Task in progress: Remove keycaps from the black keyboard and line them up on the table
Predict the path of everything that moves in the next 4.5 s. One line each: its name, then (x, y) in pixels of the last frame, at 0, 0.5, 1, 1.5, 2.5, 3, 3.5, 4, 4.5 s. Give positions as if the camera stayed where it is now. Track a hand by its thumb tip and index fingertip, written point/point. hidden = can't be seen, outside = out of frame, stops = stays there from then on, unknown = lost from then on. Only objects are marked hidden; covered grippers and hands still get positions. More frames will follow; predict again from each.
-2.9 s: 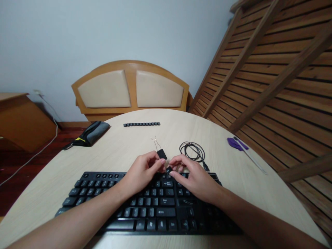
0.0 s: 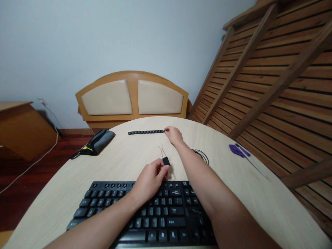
black wire keycap puller: (166, 161) (166, 161) (166, 161) (167, 162) (176, 170) (169, 165) (172, 168) (174, 170) (177, 176)
left hand: (169, 165)/(167, 173) (169, 165)/(167, 173) (170, 165)/(167, 173) (171, 167)/(169, 175) (177, 176)/(172, 183) (173, 170)/(173, 177) (175, 173)/(174, 181) (176, 175)/(174, 183) (179, 181)/(174, 188)
right hand: (165, 132)/(166, 130) (165, 132)/(166, 130) (166, 132)/(167, 129) (180, 160)/(179, 162) (182, 188)/(180, 187) stops

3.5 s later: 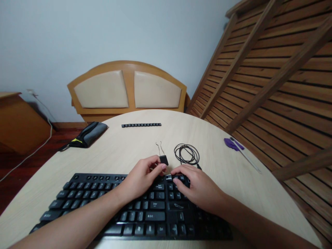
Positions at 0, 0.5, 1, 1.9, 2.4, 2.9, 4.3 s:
black wire keycap puller: (163, 160) (165, 161) (168, 167) (167, 165) (167, 163) (165, 161) (164, 159)
left hand: (167, 165)/(165, 173) (167, 167)/(165, 175) (170, 173)/(165, 179) (169, 169)/(167, 177) (169, 167)/(167, 175) (169, 166)/(167, 174) (167, 164)/(165, 173)

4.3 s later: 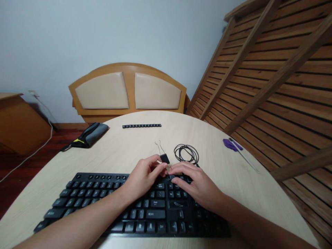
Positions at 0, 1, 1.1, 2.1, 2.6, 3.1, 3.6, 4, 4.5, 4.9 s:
black keycap: (172, 176) (170, 128) (167, 121) (164, 124) stops
right hand: (173, 179)/(168, 176) (170, 132)/(168, 128) (169, 124)/(167, 120) (163, 126)/(165, 123) (163, 126)/(164, 123) unknown

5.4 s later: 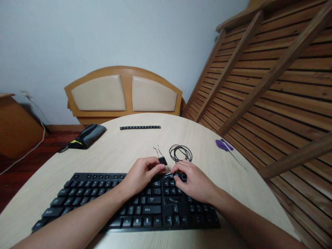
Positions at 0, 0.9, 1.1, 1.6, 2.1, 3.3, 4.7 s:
black keyboard: (136, 200) (128, 204) stops
right hand: (176, 177)/(172, 176) (172, 179)/(166, 173) (171, 178)/(166, 174) (171, 179)/(166, 177) (171, 179)/(167, 178) (171, 178)/(167, 179) (168, 179)/(165, 176)

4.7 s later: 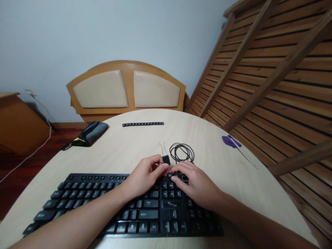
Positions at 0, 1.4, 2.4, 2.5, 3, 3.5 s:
black keycap: (170, 176) (172, 178) (173, 179) (175, 173) (175, 134) (167, 119)
right hand: (173, 177)/(170, 175) (173, 182)/(170, 178) (173, 183)/(171, 178) (174, 177)/(173, 172) (175, 136)/(174, 133) (167, 120)/(169, 118)

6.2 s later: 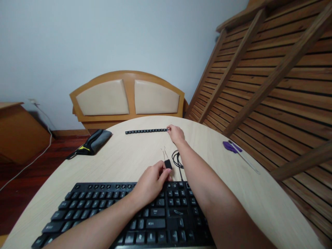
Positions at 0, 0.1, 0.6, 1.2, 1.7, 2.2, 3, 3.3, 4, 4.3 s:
black wire keycap puller: (168, 165) (168, 165) (169, 165) (171, 166) (175, 173) (175, 173) (174, 171) (171, 170) (170, 170) (169, 167)
left hand: (171, 168)/(169, 177) (171, 168)/(169, 177) (172, 169)/(170, 177) (174, 171)/(173, 180) (176, 177)/(174, 184) (177, 179)/(175, 187) (176, 176)/(175, 185) (174, 175)/(173, 183) (173, 174)/(172, 182) (173, 172)/(172, 180)
right hand: (167, 131)/(169, 128) (168, 131)/(169, 128) (170, 133)/(171, 129) (186, 179)/(178, 176) (187, 183)/(177, 177) (185, 185)/(175, 179) (179, 188)/(174, 185) (178, 186)/(174, 182) stops

